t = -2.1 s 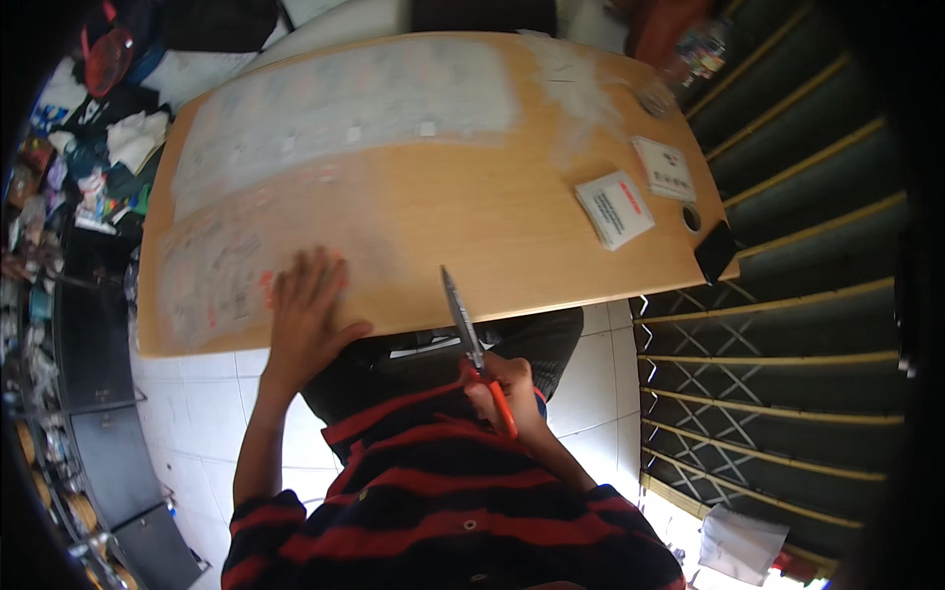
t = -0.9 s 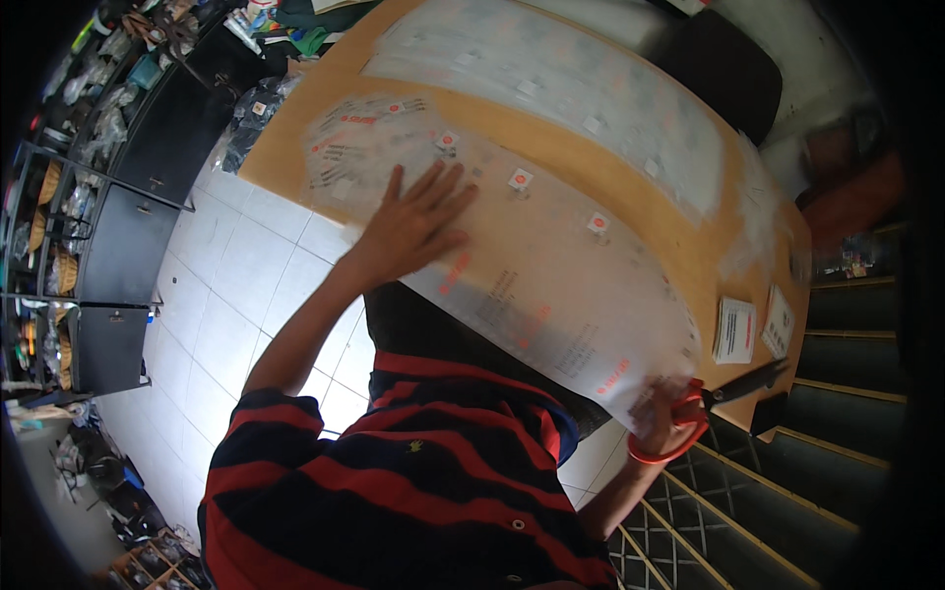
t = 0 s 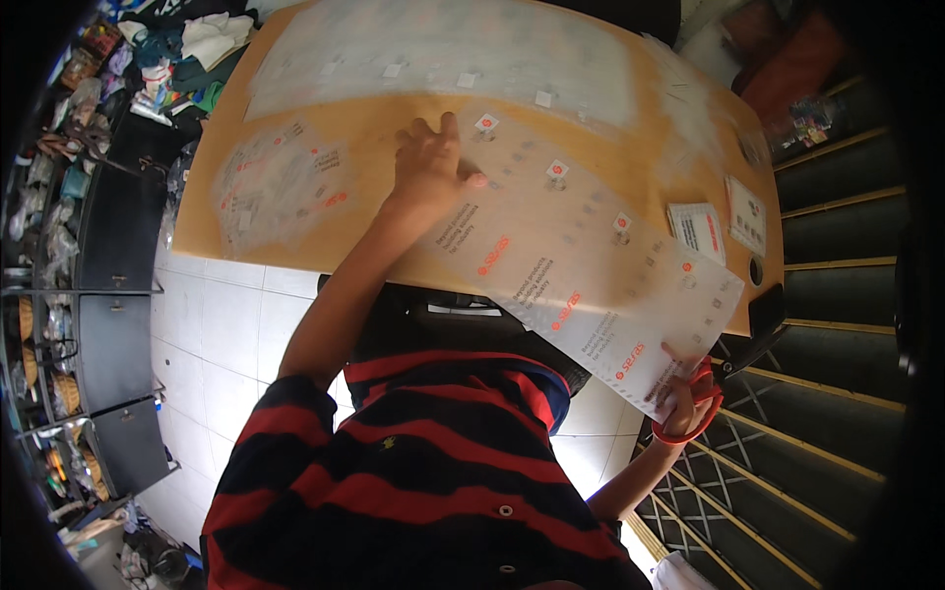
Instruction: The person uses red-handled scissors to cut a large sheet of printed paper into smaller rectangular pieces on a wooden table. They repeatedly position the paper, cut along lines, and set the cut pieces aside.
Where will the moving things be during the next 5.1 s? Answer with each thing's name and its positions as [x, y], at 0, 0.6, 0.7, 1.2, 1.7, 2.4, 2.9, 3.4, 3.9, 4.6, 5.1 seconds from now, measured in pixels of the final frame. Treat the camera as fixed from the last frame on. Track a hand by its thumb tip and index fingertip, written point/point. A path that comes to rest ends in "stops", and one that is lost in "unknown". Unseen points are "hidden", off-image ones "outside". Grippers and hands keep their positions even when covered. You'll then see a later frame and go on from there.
red-handled scissors: [716, 376] [660, 308] [643, 297] [656, 294] [571, 427] [536, 397] [532, 386] [531, 371] [529, 369] [535, 349] [537, 337]
large translucent printed sheet: [561, 258] [468, 232] [455, 230] [471, 209] [480, 220] stops
left hand: [479, 181]/[445, 122] [306, 174]/[277, 148] [289, 184]/[252, 152] [548, 158]/[544, 139] [558, 156]/[552, 143] [560, 135]/[555, 130] [561, 132]/[556, 127] [562, 136]/[557, 129] stops
right hand: [679, 380]/[684, 353] [619, 309]/[629, 315] [610, 291]/[625, 300] [621, 281]/[641, 290] [575, 441]/[548, 427] [526, 426]/[522, 416] [520, 414]/[512, 402] [516, 391]/[513, 389] [509, 389]/[509, 392] [518, 367]/[517, 369] [525, 353]/[514, 364]

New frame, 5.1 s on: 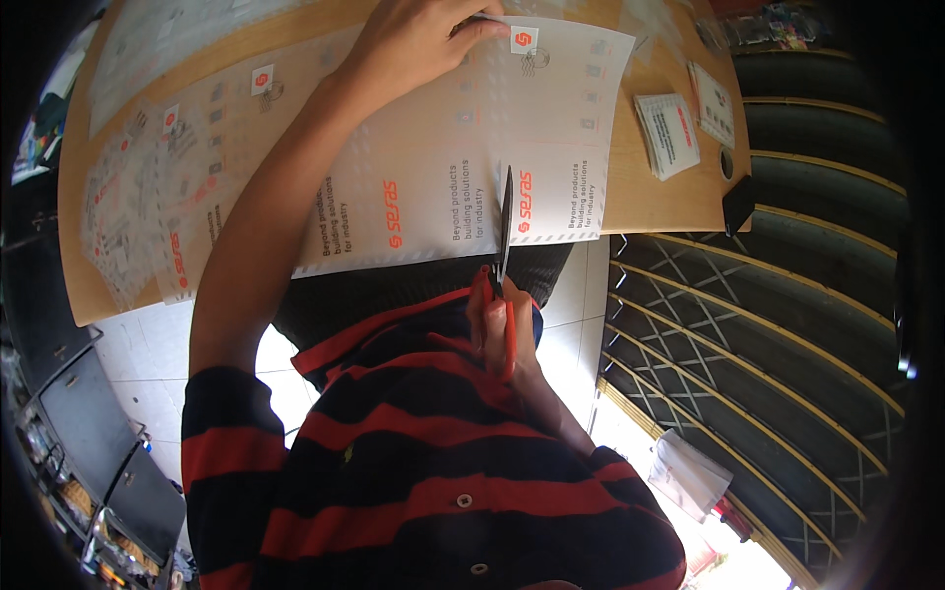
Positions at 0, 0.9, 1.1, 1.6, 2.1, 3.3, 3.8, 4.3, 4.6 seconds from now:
red-handled scissors: [501, 274] [503, 259] [502, 256] [513, 251] [518, 234] [525, 179] [524, 149] [520, 126] [520, 94]
large translucent printed sheet: [402, 145] [404, 142] [402, 142] [405, 142] [396, 142] [376, 135] [371, 129] [322, 135] [309, 140]
left hand: [499, 28]/[491, 17] [502, 28]/[489, 19] [503, 29]/[491, 18] [506, 27]/[495, 14] [502, 12]/[491, 1] [509, 0]/outside outside outside outside
right hand: [494, 306]/[478, 306] [496, 275]/[486, 298] [496, 273]/[489, 302] [496, 265]/[496, 296] [512, 247]/[501, 278] [537, 184]/[514, 253] [532, 147]/[512, 218] [529, 131]/[512, 196] [535, 96]/[515, 174]

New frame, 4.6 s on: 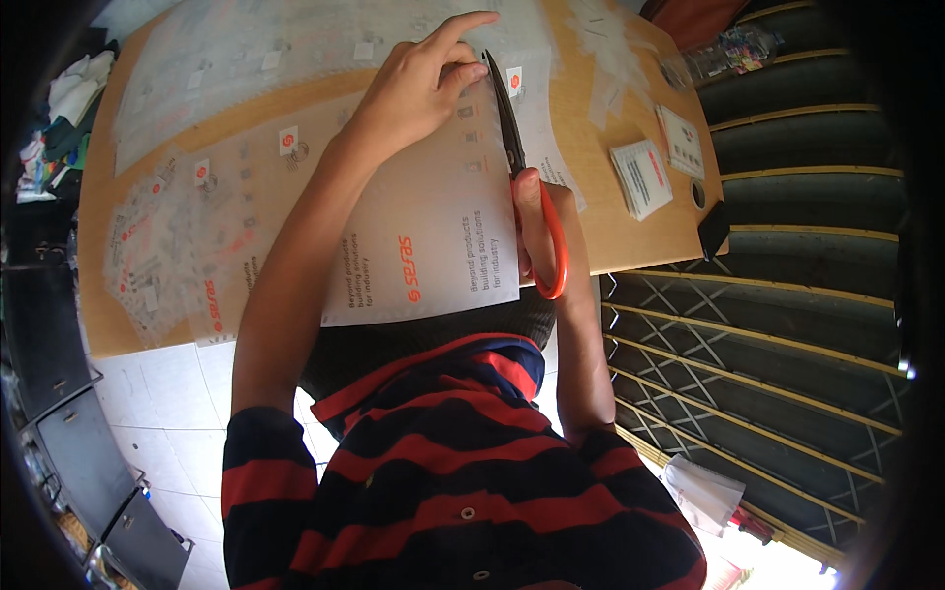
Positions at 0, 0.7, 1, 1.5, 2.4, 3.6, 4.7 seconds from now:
red-handled scissors: [517, 162] [525, 137] [572, 191] [567, 276] [474, 357] [469, 354] [467, 349]
large translucent printed sheet: [354, 204] [367, 218] [354, 204] [383, 199] stops
translucent paper piece with stamp logo and icons: [543, 130] [543, 130] [543, 130] [532, 154] [446, 231] [431, 253] [433, 271]
left hand: [476, 68]/[493, 21] [469, 96]/[470, 67] [459, 97]/[447, 91] [486, 116]/[453, 54] [381, 244]/[347, 229] [394, 276]/[349, 265] [403, 297]/[360, 279]
right hand: [530, 166]/[514, 229] [525, 131]/[523, 209] [593, 187]/[559, 254] [577, 291]/[551, 320] [483, 388]/[463, 374] [462, 397]/[471, 379] [459, 382]/[465, 375]

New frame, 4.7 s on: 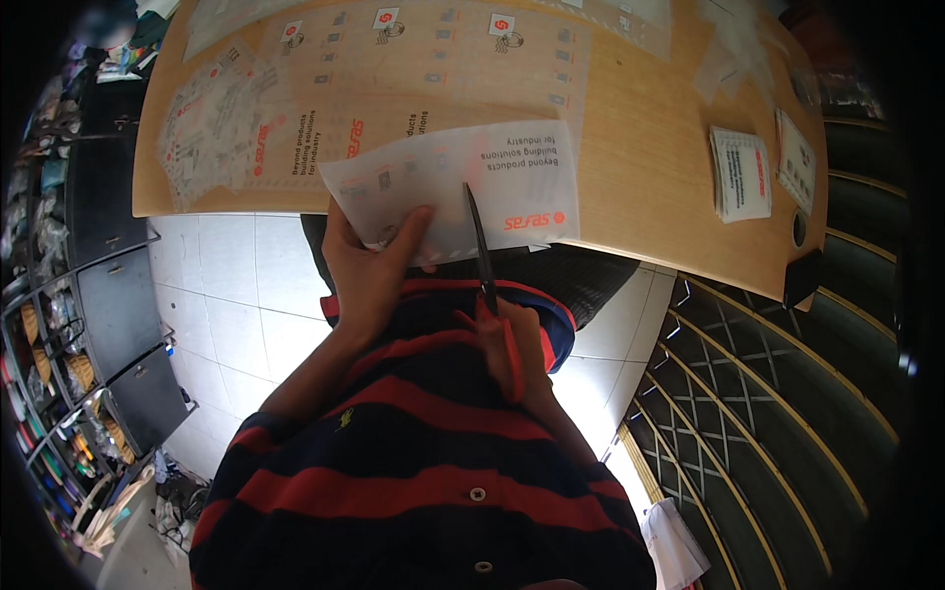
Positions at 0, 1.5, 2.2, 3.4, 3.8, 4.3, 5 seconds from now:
red-handled scissors: [490, 295] [482, 237] [633, 286] [601, 274] [585, 311] [515, 341] [513, 316]
large translucent printed sheet: [416, 100] [416, 100] [416, 100] [435, 115] [540, 132] [519, 131] [523, 134]
translucent paper piece with stamp logo and icons: [450, 189] [388, 208] [536, 159] hidden hidden hidden hidden
small translucent paper piece with slogan text: hidden [524, 170] [549, 184] [258, 106] stops
left hand: [423, 213]/[387, 183] [404, 227]/[365, 196] [544, 274]/[584, 180] [351, 167]/[330, 119] [461, 243]/[471, 169] [406, 228]/[418, 198] [430, 245]/[439, 228]
right hand: [468, 327]/[478, 322] [451, 263]/[467, 266] [614, 288]/[584, 309] [585, 275]/[562, 295] [555, 350]/[543, 328] [500, 381]/[507, 366] [506, 353]/[501, 352]

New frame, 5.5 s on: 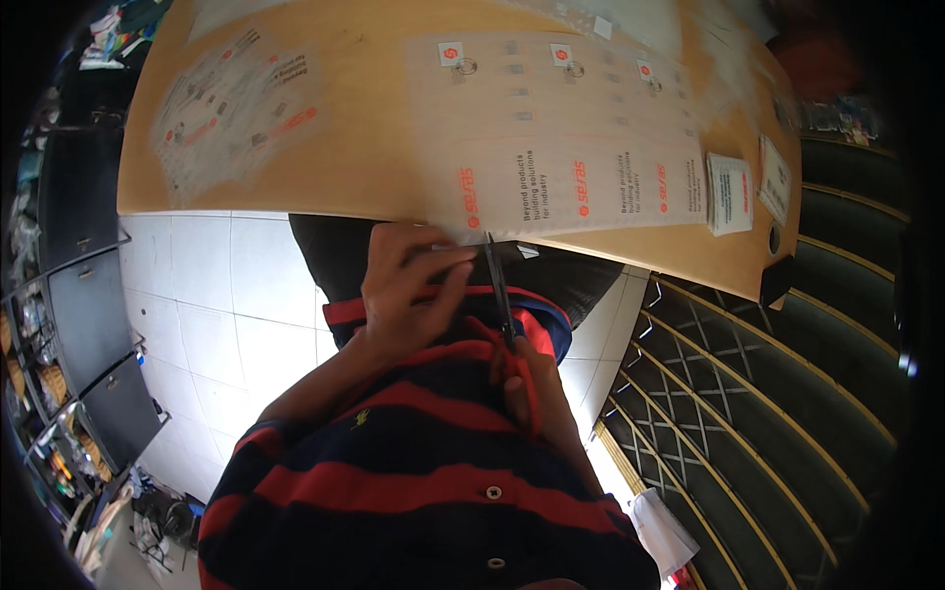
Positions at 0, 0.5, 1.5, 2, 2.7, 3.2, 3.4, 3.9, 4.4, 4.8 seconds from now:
red-handled scissors: [509, 332] [498, 324] [480, 334] [598, 324] [585, 331] [567, 340] [569, 343] [563, 351] [556, 330] [552, 331]
large translucent printed sheet: [561, 136] [559, 138] [537, 150] [475, 142] [537, 113] [521, 136] [510, 143] [509, 148] stops
left hand: [461, 260]/[465, 248] [459, 245]/[460, 254] [436, 266]/[435, 275] [243, 76]/[266, 62] [540, 235]/[557, 177] [524, 242]/[557, 184] [540, 233]/[570, 176] [524, 249]/[542, 238] [524, 254]/[550, 246] [526, 256]/[549, 245]
right hand: [499, 380]/[494, 349] [476, 379]/[488, 343] [456, 397]/[477, 350] [588, 386]/[570, 346] [589, 379]/[558, 342] [577, 385]/[539, 352] [584, 390]/[541, 359] [583, 399]/[540, 387] [530, 367]/[543, 363] [530, 358]/[534, 357]

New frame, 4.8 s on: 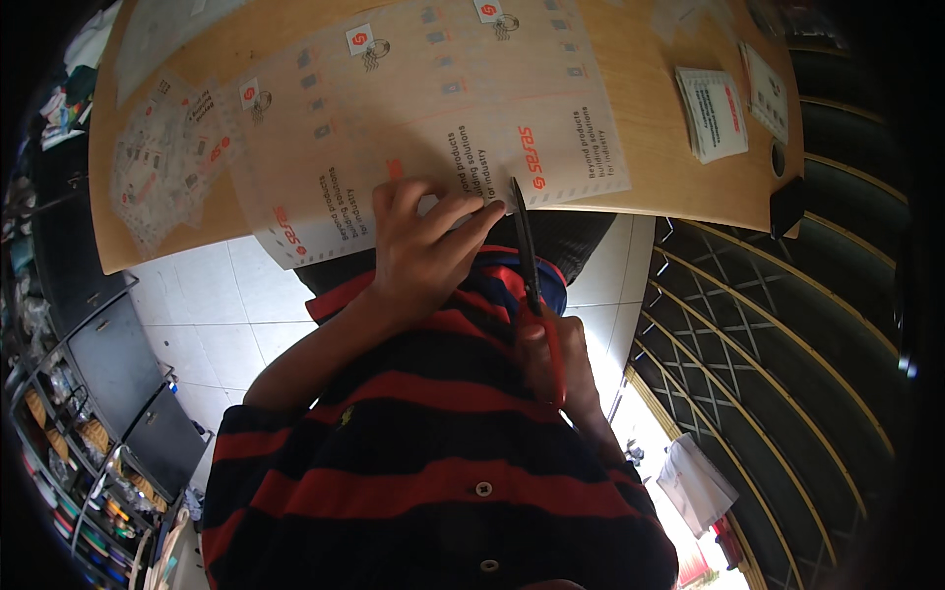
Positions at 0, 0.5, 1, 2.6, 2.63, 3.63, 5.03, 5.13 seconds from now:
red-handled scissors: [533, 295] [539, 289] [535, 271] [515, 216] [515, 216] [518, 197] [538, 193] [568, 208]
large translucent printed sheet: [428, 118] [432, 121] [427, 133] [421, 159] [421, 159] [367, 206] [321, 132] [323, 110]
left hand: [481, 223]/[498, 208] [479, 233]/[503, 220] [483, 243]/[501, 229] [472, 271]/[482, 264] [472, 272]/[482, 266] [482, 316]/[491, 308] [416, 170]/[404, 137] [407, 139]/[398, 114]
right hand: [511, 329]/[520, 325] [524, 315]/[529, 327] [517, 293]/[523, 309] [511, 222]/[510, 278] [512, 222]/[511, 276] [525, 199]/[508, 255] [557, 197]/[529, 260] [585, 216]/[545, 266]

